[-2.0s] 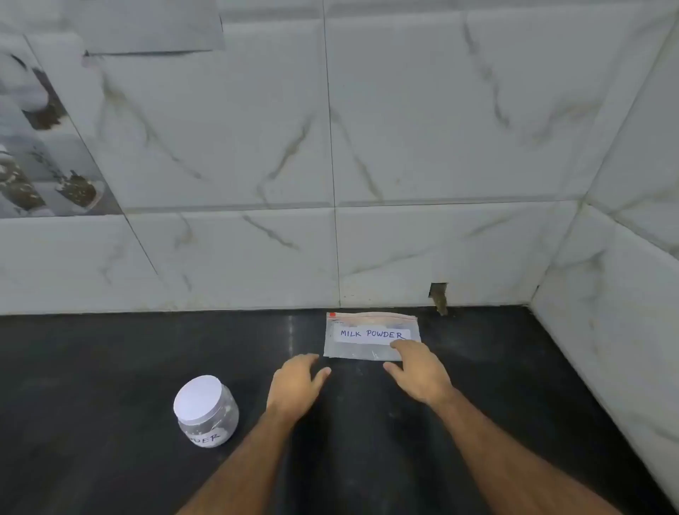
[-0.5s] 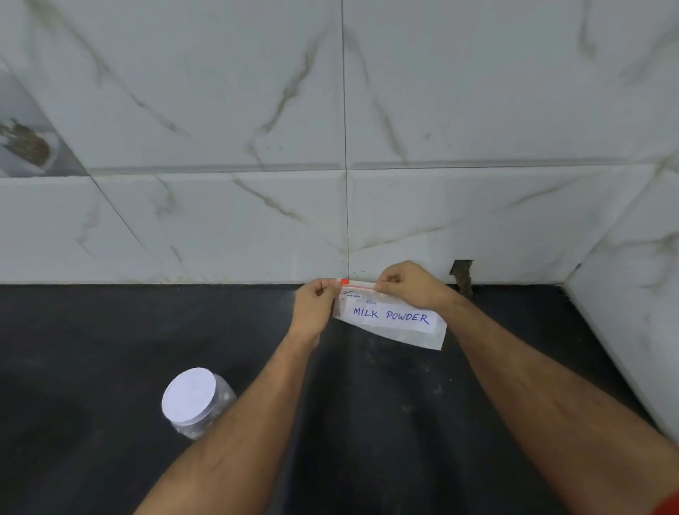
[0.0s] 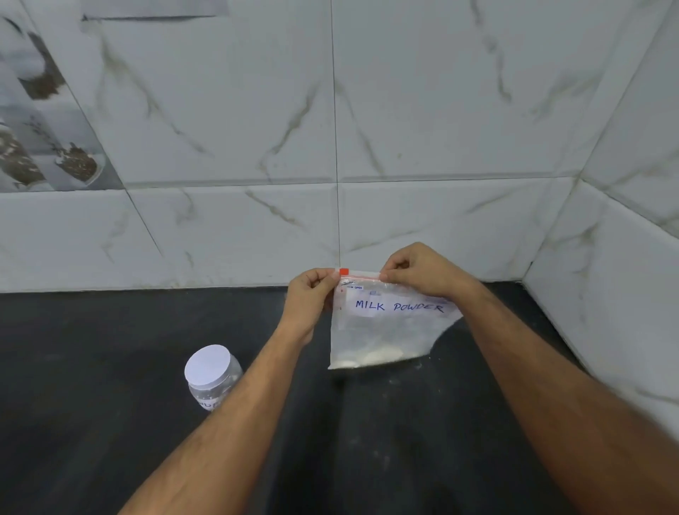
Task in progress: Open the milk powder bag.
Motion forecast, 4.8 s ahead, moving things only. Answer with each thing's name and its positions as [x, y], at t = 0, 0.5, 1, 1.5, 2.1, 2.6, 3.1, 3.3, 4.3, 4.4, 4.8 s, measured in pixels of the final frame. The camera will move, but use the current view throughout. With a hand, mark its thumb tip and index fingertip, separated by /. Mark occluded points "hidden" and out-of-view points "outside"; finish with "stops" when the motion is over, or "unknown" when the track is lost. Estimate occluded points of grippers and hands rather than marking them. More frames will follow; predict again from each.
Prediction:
clear zip bag labelled MILK POWDER: [387, 322] [399, 387] [393, 391] [391, 382] [388, 377] [386, 361] [379, 347] [373, 340] [371, 347] [367, 347] [369, 354]
left hand: [338, 274]/[346, 277] [342, 313]/[348, 318] [343, 309]/[348, 316] [334, 303]/[339, 310] [325, 300]/[331, 310] [317, 294]/[322, 305] [305, 288]/[312, 296] [301, 285]/[307, 294] [346, 291]/[348, 308] [348, 294]/[348, 309] [357, 296]/[356, 316]
right hand: [382, 277]/[383, 281] [378, 314]/[377, 320] [341, 309]/[347, 315] [352, 302]/[359, 308] [373, 302]/[379, 309] [397, 299]/[402, 307] [426, 294]/[430, 302] [431, 293]/[438, 302] [413, 296]/[413, 301] [408, 296]/[418, 303] [369, 307]/[379, 316]

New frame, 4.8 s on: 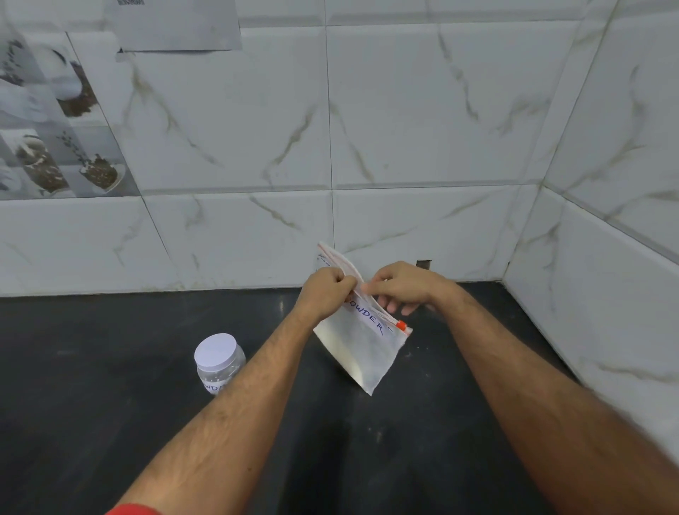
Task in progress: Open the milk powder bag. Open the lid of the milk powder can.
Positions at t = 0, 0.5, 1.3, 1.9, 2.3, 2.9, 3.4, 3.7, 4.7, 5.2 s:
clear zip bag labelled MILK POWDER: [361, 329] [365, 334] [422, 300] [424, 324] [415, 325] [401, 335] [391, 332] stops
clear jar labelled POWDER: [222, 373] [222, 373] [222, 373] [222, 373] [222, 373] [222, 373] [222, 373] [244, 370] [336, 371] [328, 355]
white round jar lid: [215, 351] [215, 351] [215, 351] [215, 351] [215, 351] [215, 351] [215, 351] [239, 345] [328, 335] [315, 318]
left hand: [350, 280]/[349, 296] [342, 291]/[335, 305] [374, 265]/[366, 279] [404, 282]/[385, 308] [384, 274]/[378, 300] [352, 310]/[354, 305] [240, 329]/[217, 320] [251, 363]/[231, 328] [340, 337]/[320, 317] [331, 313]/[316, 304]
right hand: [361, 288]/[370, 297] [391, 296]/[388, 298] [450, 260]/[443, 268] [429, 286]/[438, 295] [413, 268]/[425, 261] [402, 273]/[396, 275] [298, 332]/[309, 311] [319, 332]/[333, 309] [328, 381]/[334, 338] [314, 367]/[326, 335]

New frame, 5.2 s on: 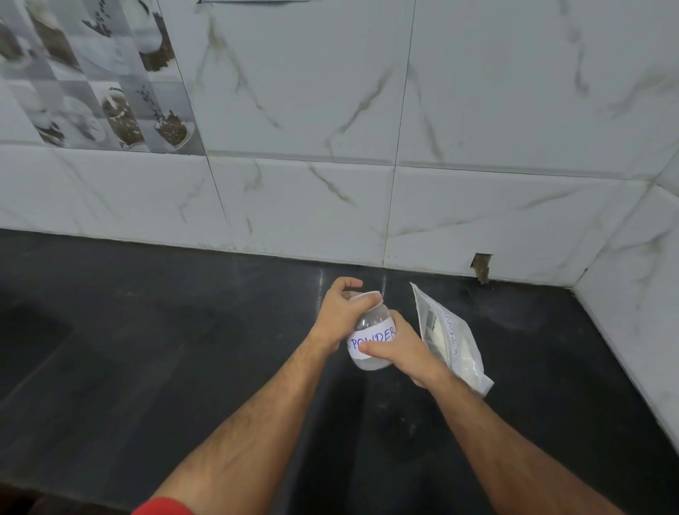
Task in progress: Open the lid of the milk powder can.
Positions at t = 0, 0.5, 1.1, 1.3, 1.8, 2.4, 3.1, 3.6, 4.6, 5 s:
clear jar labelled POWDER: [371, 340] [377, 332] [384, 328] [384, 327] [387, 324] [384, 327] [386, 325] [381, 329] [365, 327] [361, 332]
white round jar lid: [365, 301] [372, 298] [377, 291] [376, 290] [379, 289] [376, 291] [379, 289] [378, 294] [284, 359] [282, 359]
left hand: [381, 298]/[365, 286] [362, 291]/[349, 282] [371, 303]/[359, 278] [364, 303]/[351, 274] [372, 302]/[356, 271] [391, 307]/[373, 269] [395, 301]/[375, 263] [396, 312]/[383, 274] [276, 359]/[272, 355] [308, 342]/[303, 331]
right hand: [356, 350]/[371, 318] [360, 343]/[382, 305] [371, 337]/[388, 300] [370, 337]/[389, 299] [373, 335]/[396, 295] [371, 341]/[390, 299] [371, 341]/[392, 297] [368, 345]/[385, 302] [359, 349]/[378, 307] [354, 361]/[374, 319]

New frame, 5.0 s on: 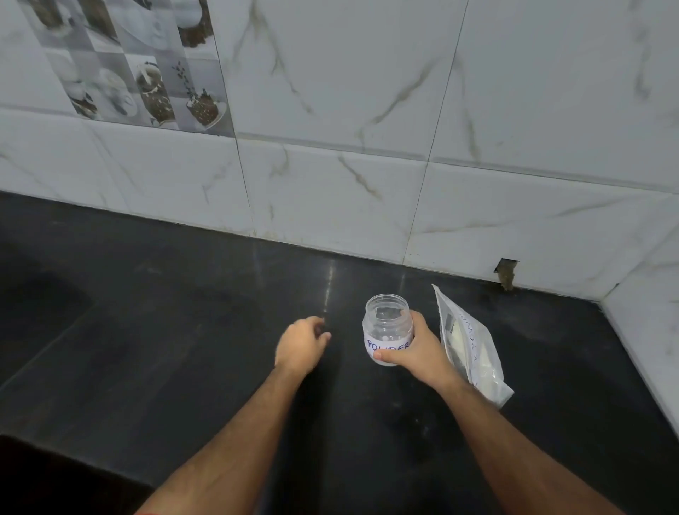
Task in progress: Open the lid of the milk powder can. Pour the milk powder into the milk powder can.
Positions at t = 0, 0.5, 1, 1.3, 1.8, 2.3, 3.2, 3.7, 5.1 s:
clear zip bag labelled MILK POWDER: [470, 346] [470, 346] [470, 346] [470, 346] [497, 364] [509, 359] [548, 331] [551, 345] [549, 364]
clear jar labelled POWDER: [388, 330] [364, 345] [375, 343] stops
left hand: [325, 333]/[320, 323] [342, 360]/[350, 340] [329, 340]/[332, 322] [366, 308]/[371, 302] [456, 335]/[453, 330] [474, 336]/[465, 325] [466, 265]/[466, 267] [471, 284]/[468, 285] [502, 356]/[487, 268]
right hand: [373, 358]/[395, 317] [358, 378]/[371, 329] [376, 368]/[389, 319] [415, 321]/[409, 309] [478, 306]/[477, 293] [489, 318]/[499, 307] [576, 286]/[564, 285] [556, 306]/[543, 309] [545, 311]/[524, 309]

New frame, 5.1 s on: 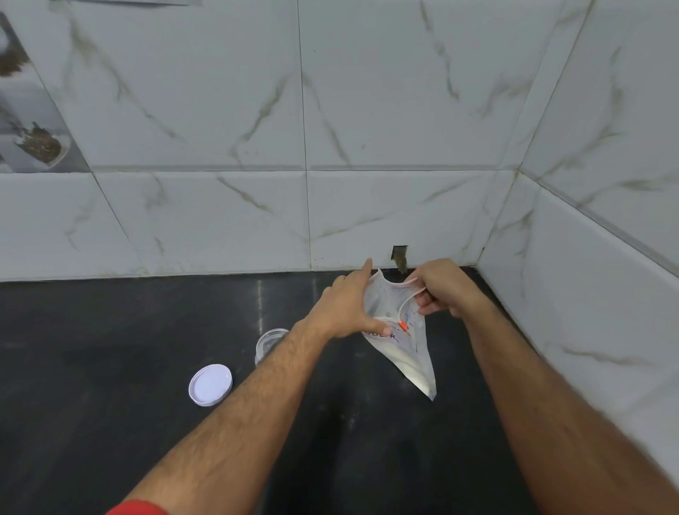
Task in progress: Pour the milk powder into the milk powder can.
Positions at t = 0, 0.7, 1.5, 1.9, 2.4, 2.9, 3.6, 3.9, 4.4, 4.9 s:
clear zip bag labelled MILK POWDER: [401, 333] [402, 331] [405, 330] [398, 323] [393, 276] [358, 281] [335, 272] [324, 271] [336, 292] [336, 293]
left hand: [393, 334]/[369, 259] [394, 308]/[382, 277] [395, 301]/[386, 294] [391, 286]/[379, 289] [374, 233]/[376, 236] [321, 228]/[331, 229] [293, 239]/[286, 230] [292, 238]/[292, 227] [270, 270]/[281, 262] [269, 266]/[280, 266]
right hand: [421, 285]/[406, 288] [433, 278]/[419, 283] [439, 273]/[414, 272] [446, 259]/[444, 252] [442, 297]/[430, 304] [396, 274]/[387, 271] [384, 260]/[381, 258] [372, 285]/[371, 287] [390, 255]/[391, 261] [390, 263]/[388, 267]

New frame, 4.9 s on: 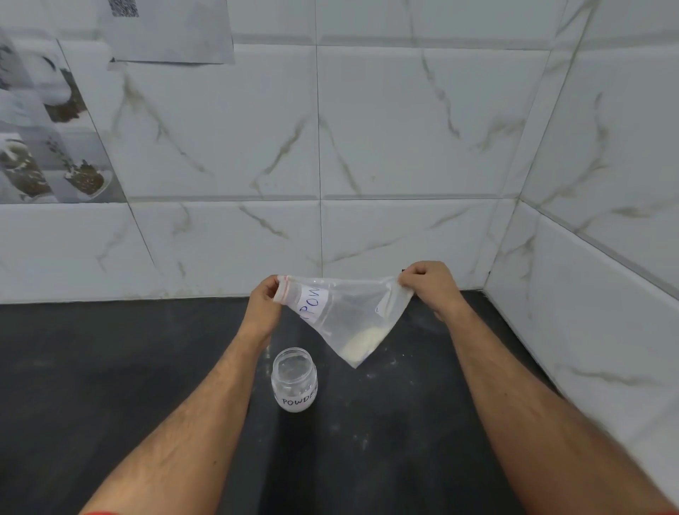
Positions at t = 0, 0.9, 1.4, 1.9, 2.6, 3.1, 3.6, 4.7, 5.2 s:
clear zip bag labelled MILK POWDER: [350, 312] [367, 304] [375, 288] [365, 268] [338, 296] [332, 310] [311, 309] [292, 314] [290, 318]
left hand: [288, 287]/[298, 287] [332, 266]/[327, 274] [364, 243]/[356, 250] [355, 237]/[348, 244] [292, 311]/[287, 317] [289, 345]/[275, 351] [281, 356]/[278, 356] [278, 364]/[277, 362] [279, 366]/[277, 365]
right hand: [400, 284]/[398, 288] [416, 286]/[414, 285] [407, 297]/[397, 320] [403, 317]/[345, 319] [391, 282]/[383, 282] [380, 277]/[377, 276] [349, 265]/[349, 263] [334, 243]/[326, 252] [320, 255]/[324, 263]

